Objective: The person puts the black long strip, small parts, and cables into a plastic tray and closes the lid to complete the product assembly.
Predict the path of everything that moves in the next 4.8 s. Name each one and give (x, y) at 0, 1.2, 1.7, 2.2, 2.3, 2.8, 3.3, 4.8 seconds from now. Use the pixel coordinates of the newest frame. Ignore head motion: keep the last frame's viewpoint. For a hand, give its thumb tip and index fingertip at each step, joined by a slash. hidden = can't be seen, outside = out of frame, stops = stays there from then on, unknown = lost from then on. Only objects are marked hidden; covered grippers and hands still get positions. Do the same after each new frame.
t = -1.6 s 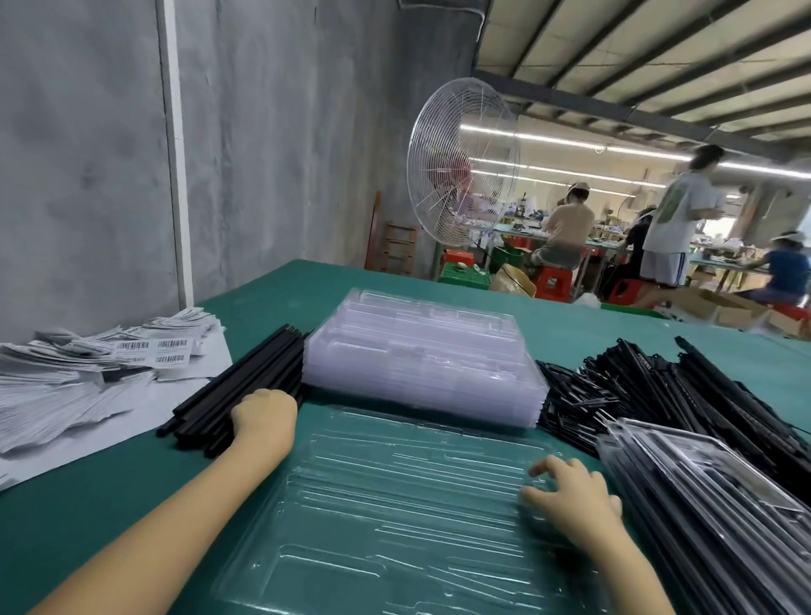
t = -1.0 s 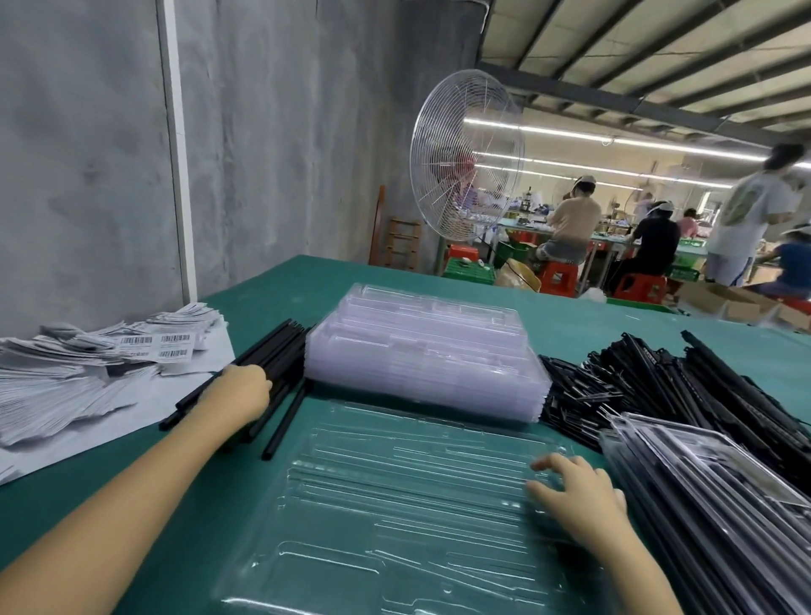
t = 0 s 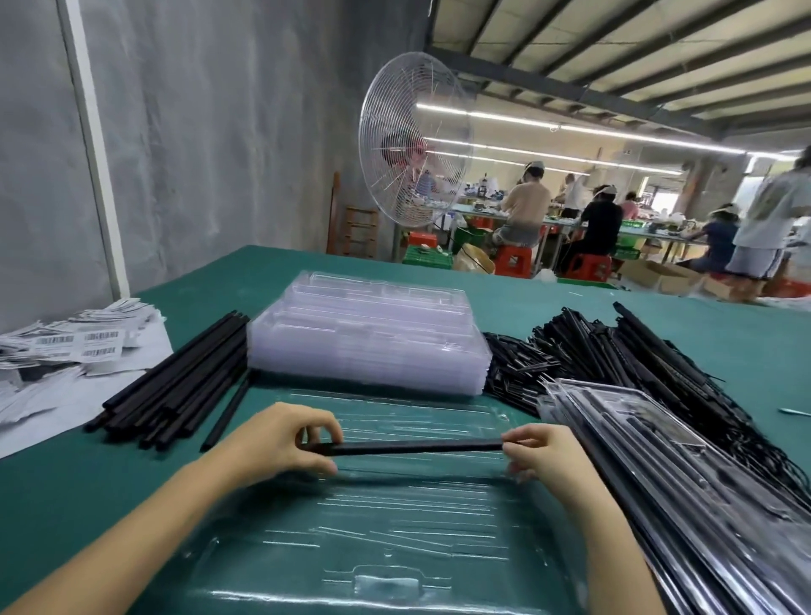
long black tube strip: (403, 448) (379, 481) (378, 482) (390, 484) (389, 487) (384, 470) (385, 473) (376, 484)
small black pointed spike: hidden hidden hidden hidden hidden hidden (507, 333) (444, 536)
left hand: (343, 477)/(342, 444) (301, 459)/(300, 450) (305, 462)/(303, 452) (308, 477)/(302, 453) (309, 479)/(304, 454) (306, 463)/(303, 443) (310, 471)/(309, 437) (332, 596)/(322, 550)
right hand: (504, 449)/(497, 443) (512, 499)/(511, 488) (513, 500)/(514, 494) (512, 389)/(508, 392) (511, 389)/(506, 389) (523, 360)/(516, 363) (507, 316)/(498, 316) (452, 531)/(465, 530)

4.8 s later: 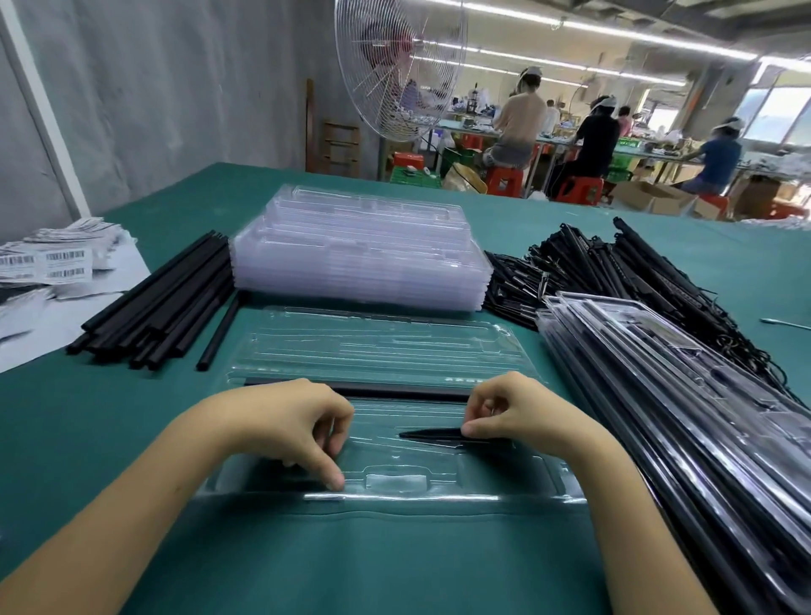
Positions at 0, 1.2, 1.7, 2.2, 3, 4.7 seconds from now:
long black tube strip: (378, 391) (378, 391) (378, 391) (389, 390) (509, 376) (509, 376)
left hand: (345, 492)/(332, 454) (347, 489)/(330, 450) (345, 488)/(327, 450) (350, 380)/(340, 391) (336, 360)/(332, 370) unknown
right hand: (456, 432)/(469, 430) (482, 425)/(488, 429) (470, 435)/(493, 428) (458, 378)/(487, 386) (662, 307)/(677, 301) unknown

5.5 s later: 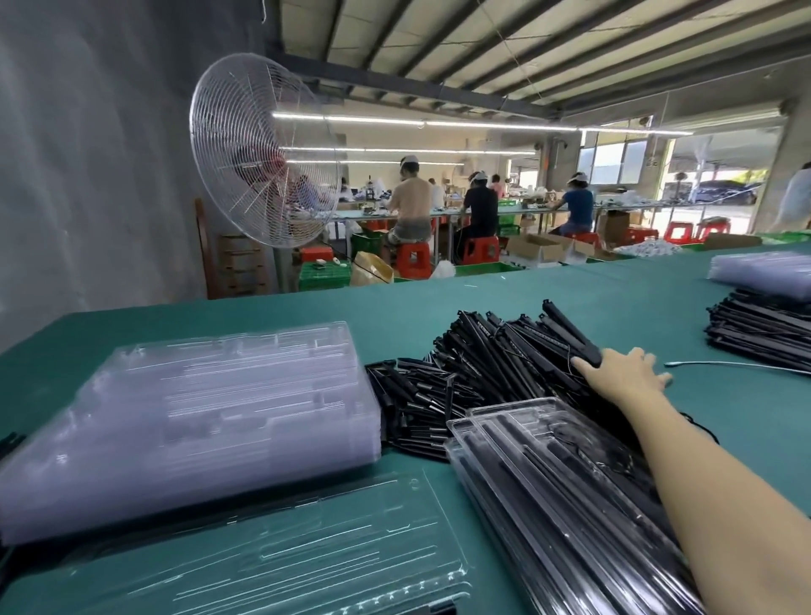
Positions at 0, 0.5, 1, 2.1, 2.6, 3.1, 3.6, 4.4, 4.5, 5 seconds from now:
black light bar with cable: hidden hidden hidden hidden hidden hidden (395, 276) (234, 352) (214, 330) (87, 307)

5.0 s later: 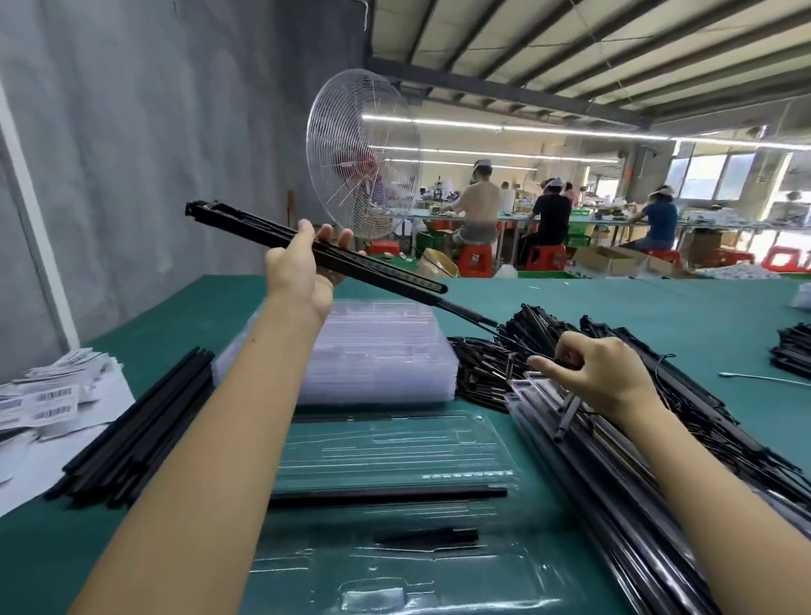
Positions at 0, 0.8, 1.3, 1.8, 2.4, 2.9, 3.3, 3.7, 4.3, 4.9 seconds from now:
black light bar with cable: (323, 256) (322, 351) (333, 370) (484, 461) (612, 524) (587, 517) (514, 451) (538, 440) (533, 343) (564, 293)
left hand: (312, 219)/(317, 228) (312, 314)/(315, 321) (308, 362)/(302, 352) (458, 413)/(459, 413) (620, 491)/(637, 492) (615, 506)/(637, 529) (566, 405)/(559, 408) (579, 399)/(570, 395) (550, 356)/(530, 358) (575, 300)/(561, 302)
right hand: (533, 359)/(569, 368) (569, 379)/(598, 378) (603, 377)/(652, 392) (744, 280)/(751, 329) (677, 300)/(685, 352) (644, 302)/(647, 353) (600, 370)/(631, 384) (629, 348)/(643, 372) (698, 438)/(703, 440) (653, 431)/(696, 442)

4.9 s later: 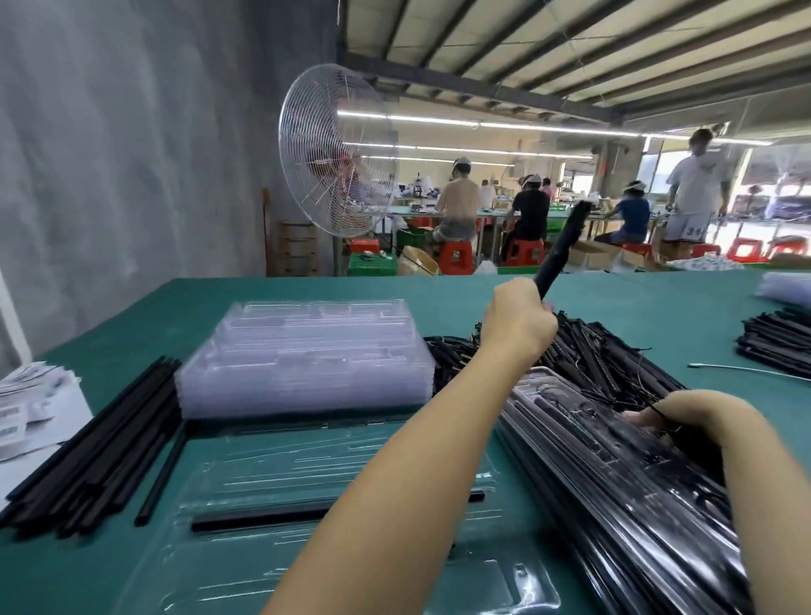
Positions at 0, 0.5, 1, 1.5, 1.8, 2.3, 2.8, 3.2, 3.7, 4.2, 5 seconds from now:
black light bar with cable: (535, 292) (528, 270) (503, 294) (480, 321) (469, 336) (517, 378) (559, 469) (560, 475) (564, 477) (554, 474) (471, 334)
left hand: (546, 298)/(532, 300) (535, 280)/(525, 289) (507, 305)/(495, 313) (489, 323)/(471, 328) (489, 334)/(472, 344) (544, 388)/(528, 387) (632, 514)/(572, 473) (642, 518)/(578, 478) (637, 521)/(574, 480) (619, 503)/(571, 477) (517, 340)/(527, 332)
right hand: (624, 425)/(665, 435) (678, 407)/(680, 406) (696, 409)/(695, 398) (681, 426)/(672, 425) (714, 464)/(710, 449) (738, 445)/(731, 436) (774, 430)/(766, 427) (806, 442)/outside outside (721, 430)/(730, 445) (530, 407)/(516, 383)

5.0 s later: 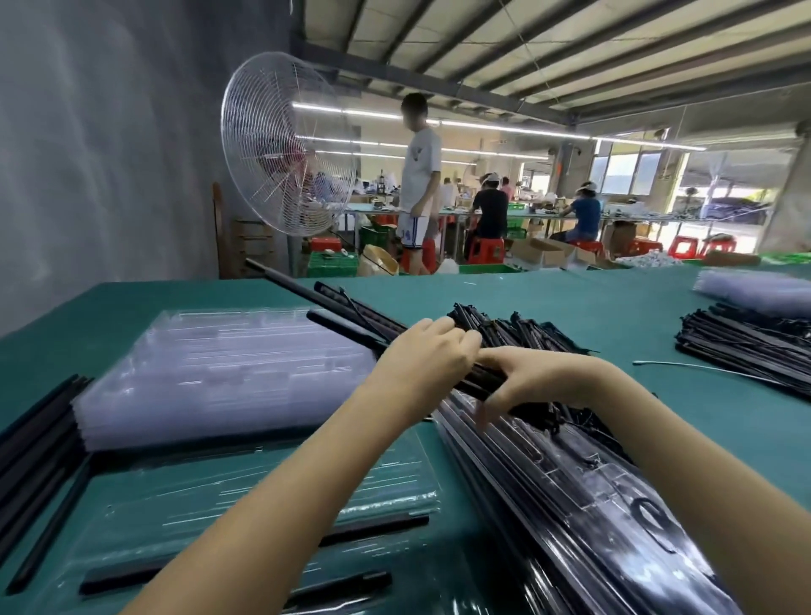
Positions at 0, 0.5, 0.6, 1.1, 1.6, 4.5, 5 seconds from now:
black light bar with cable: (412, 345) (587, 314) (584, 342) (585, 364) (585, 364) hidden hidden
left hand: (459, 350)/(470, 341) (387, 405)/(399, 387) (372, 400)/(380, 395) (302, 386)/(316, 381) (318, 403)/(331, 404) unknown
right hand: (472, 422)/(459, 395) (567, 328)/(582, 325) (566, 352)/(581, 348) (506, 352)/(518, 348) (498, 357)/(518, 366) unknown

